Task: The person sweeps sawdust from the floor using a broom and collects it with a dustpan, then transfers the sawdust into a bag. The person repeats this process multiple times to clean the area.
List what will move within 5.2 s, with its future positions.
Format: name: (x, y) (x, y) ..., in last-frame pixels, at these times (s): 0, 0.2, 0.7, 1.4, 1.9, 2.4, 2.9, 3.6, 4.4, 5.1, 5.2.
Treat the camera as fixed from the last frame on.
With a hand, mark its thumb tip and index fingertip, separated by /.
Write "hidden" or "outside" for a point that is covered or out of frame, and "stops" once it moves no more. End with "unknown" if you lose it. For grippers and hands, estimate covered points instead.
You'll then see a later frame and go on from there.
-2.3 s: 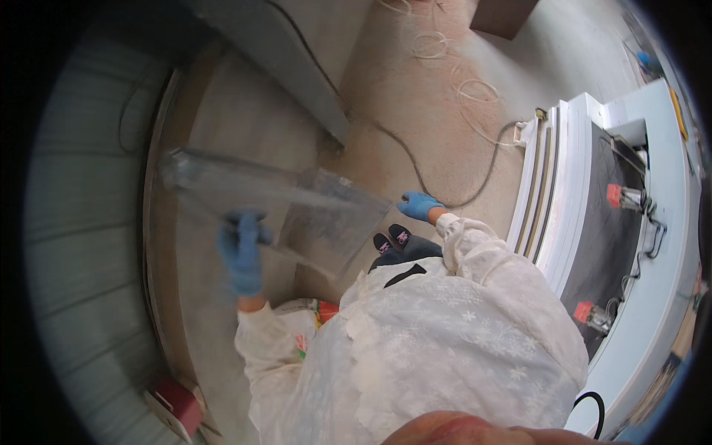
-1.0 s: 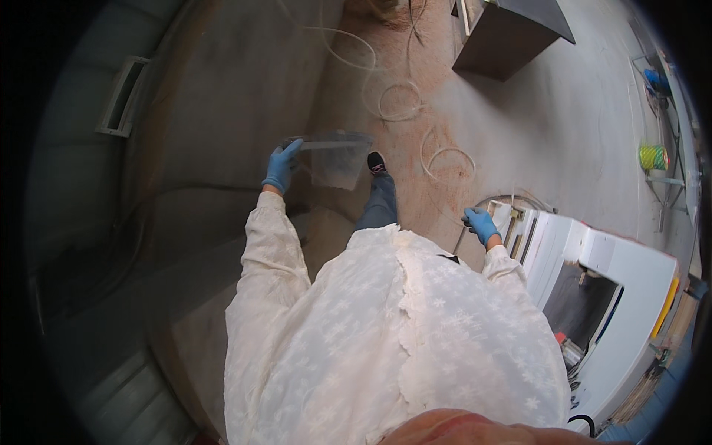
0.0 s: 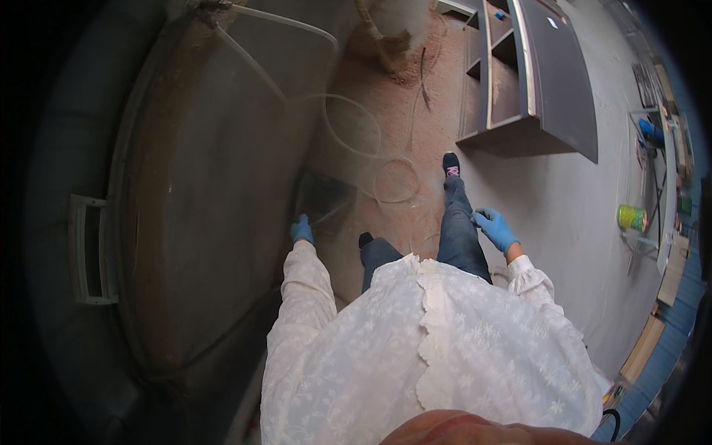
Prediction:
long-handled gray metal dustpan: (325, 198) (325, 205) (333, 184) stops
clear plastic air hose: (378, 159) (378, 159) (378, 159) (378, 159) (399, 168) (419, 130) (423, 85) (412, 61) (409, 26) outside outside
straw broom with red-wrapped handle: (377, 36) (377, 36) (377, 36) (377, 36) (377, 36) (377, 36) (377, 36) (356, 37) (422, 47) (461, 37) (463, 42)
left hand: (302, 213)/(305, 221) (294, 212)/(295, 222) (321, 114)/(312, 123) (403, 131)/(397, 132) (404, 146)/(396, 139) (420, 128)/(416, 122) (426, 82)/(424, 87) (418, 56)/(414, 61) (411, 22)/(410, 27) outside outside
right hand: (474, 214)/(472, 213) (470, 165)/(469, 168) (466, 113)/(465, 119) (411, 148)/(415, 154) (400, 156)/(397, 162) (418, 122)/(413, 127) (387, 6)/(381, 19) outside/(331, 1) outside outside/(485, 0) (489, 4)/(481, 8)

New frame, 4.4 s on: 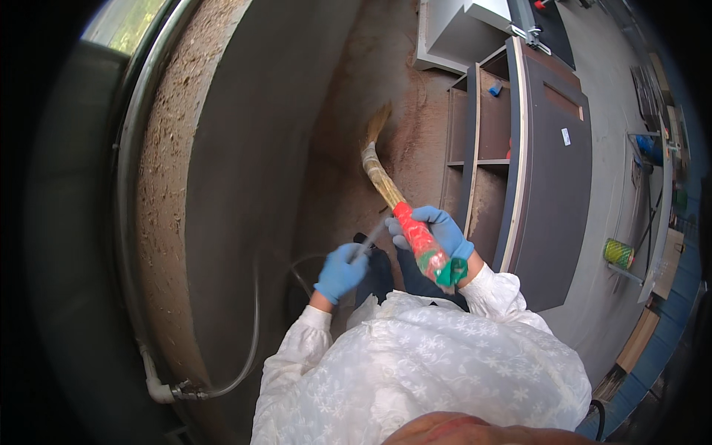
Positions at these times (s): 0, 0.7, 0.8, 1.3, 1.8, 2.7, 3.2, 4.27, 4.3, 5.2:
clear plastic air hose: (363, 247) (264, 185) (249, 173) (211, 111) (232, 93) (221, 107) (245, 114) (291, 85) (287, 81) (168, 93)
straw broom with red-wrapped handle: (389, 191) (450, 148) (452, 146) (423, 125) (407, 186) (426, 129) (420, 204) (404, 134) (404, 130) (379, 89)
left hand: (363, 257)/(363, 252) (263, 186)/(267, 192) (251, 174)/(255, 177) (229, 102)/(230, 97) (249, 86)/(249, 83) (252, 99)/(251, 94) (258, 113)/(259, 105) (317, 78)/(313, 73) (311, 74)/(308, 70) (207, 55)/(201, 55)
right hand: (416, 214)/(395, 217) (491, 186)/(474, 173) (480, 176)/(468, 166) (416, 135)/(415, 138) (445, 218)/(437, 206) (448, 157)/(449, 155) (432, 236)/(430, 236) (416, 172)/(421, 163) (413, 165)/(419, 157) (372, 104)/(384, 98)

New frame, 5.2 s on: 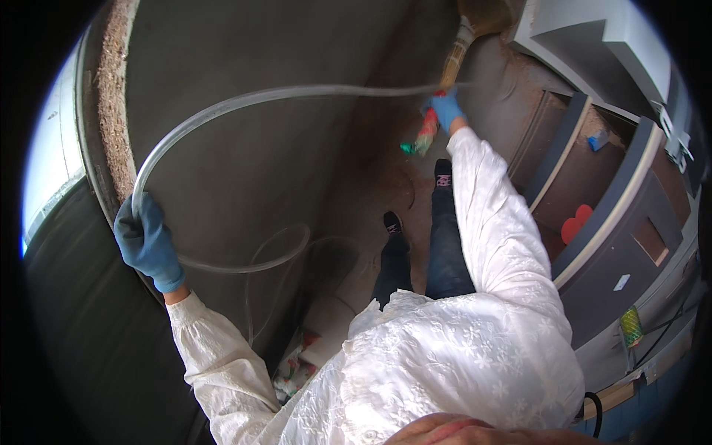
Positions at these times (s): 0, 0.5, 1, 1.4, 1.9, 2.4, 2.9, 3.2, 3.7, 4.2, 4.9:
clear plastic air hose: (139, 191) (144, 195) (139, 146) (142, 155) (129, 194) (140, 195) (146, 189) (142, 191) (125, 193) (138, 196) (136, 176)
straw broom with red-wrapped handle: (453, 67) (403, 159) (388, 241) (426, 214) (462, 69) (416, 189) (441, 214) (466, 146) (473, 59) (431, 200) (483, 199)
left hand: (143, 199)/(138, 193) (148, 195)/(137, 187) (149, 151)/(143, 139) (151, 160)/(145, 150) (139, 201)/(128, 187) (147, 198)/(136, 186) (149, 194)/(137, 183) (146, 199)/(138, 185) (135, 207)/(128, 191) (141, 200)/(132, 187) (143, 184)/(134, 170)
right hand: (426, 106)/(451, 92) (409, 219)/(418, 182) (400, 295)/(407, 264) (426, 285)/(438, 258) (444, 107)/(460, 91) (437, 244)/(437, 225) (468, 297)/(470, 267) (475, 223)/(485, 191) (459, 96)/(470, 82) (441, 263)/(448, 234) (481, 273)/(492, 246)

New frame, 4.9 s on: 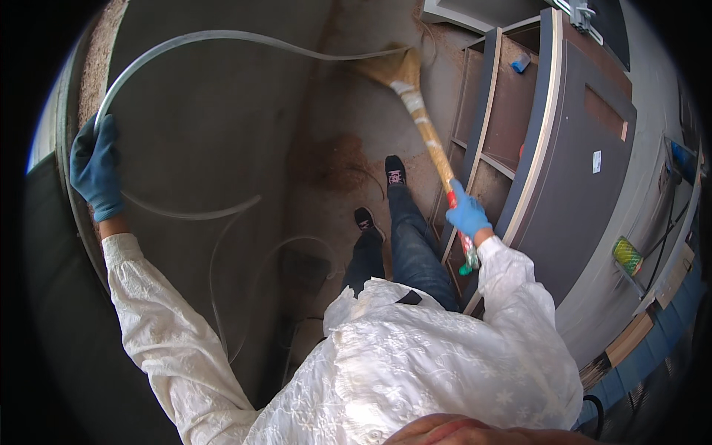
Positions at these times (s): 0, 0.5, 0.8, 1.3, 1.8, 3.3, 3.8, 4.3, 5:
clear plastic air hose: (101, 116) (87, 123) (85, 115) (135, 101) (231, 223) (304, 246) (345, 313) (366, 319) (353, 321)
straw broom with red-wrapped handle: (429, 136) (458, 101) (443, 133) (408, 220) (389, 257) (394, 262) (420, 261) (407, 302) (384, 304)
left hand: (106, 121)/(101, 113) (97, 129)/(93, 120) (95, 131)/(88, 123) (137, 117)/(130, 103) (233, 232)/(228, 217) (311, 262)/(304, 247) (352, 321)/(349, 312) (363, 317)/(359, 308) (352, 313)/(350, 306)
right hand: (454, 210)/(455, 181) (457, 145)/(464, 131) (442, 176)/(448, 167) (407, 255)/(407, 249) (399, 302)/(400, 286) (400, 298)/(402, 286) (413, 285)/(412, 281) (419, 318)/(413, 312) (389, 316)/(384, 316)

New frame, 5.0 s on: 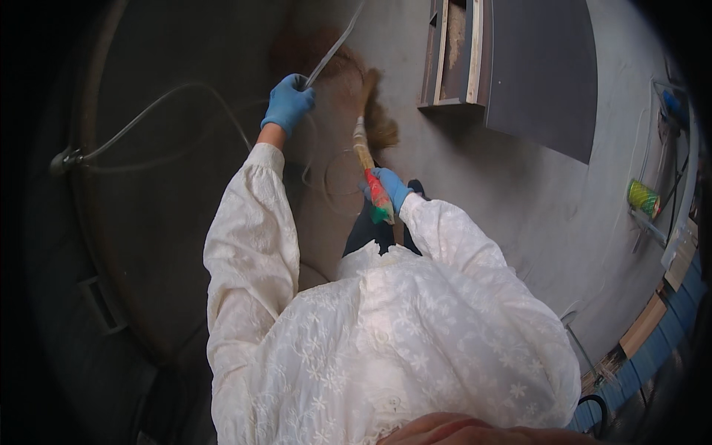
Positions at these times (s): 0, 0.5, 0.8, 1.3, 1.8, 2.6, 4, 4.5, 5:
clear plastic air hose: (308, 83) (302, 58) (293, 38) (348, 139) (162, 85) stops
straw broom with red-wrapped handle: (364, 150) (390, 128) (411, 80) (414, 10) (381, 9) outside hidden hidden hidden
left hand: (309, 90)/(308, 88) (307, 67)/(306, 64) (297, 56)/(297, 54) (393, 110)/(384, 101) (157, 4)/(129, 6) (125, 32)/(92, 54) unknown
right hand: (372, 170)/(365, 176) (407, 152)/(398, 160) (426, 103)/(414, 115) (425, 56)/(428, 48) (386, 41)/(389, 36) outside unknown

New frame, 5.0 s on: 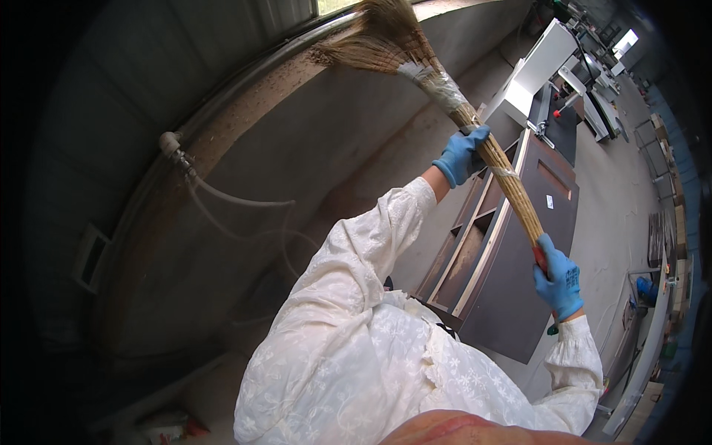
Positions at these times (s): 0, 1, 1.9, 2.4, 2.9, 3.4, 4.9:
straw broom with red-wrapped handle: (481, 139) (464, 157) (432, 183) (435, 227) (437, 210) (434, 161) (411, 208)
left hand: (486, 128)/(487, 134) (476, 154)/(473, 157) (446, 183)/(438, 185) (450, 245)/(440, 244) (346, 129)/(336, 101) (306, 94)/(302, 65) (308, 93)/(301, 67)
right hand: (541, 265)/(542, 237) (523, 282)/(524, 257) (482, 302)/(486, 275) (457, 346)/(472, 322) (442, 263)/(445, 250) (423, 178)/(427, 176) (411, 233)/(411, 229)

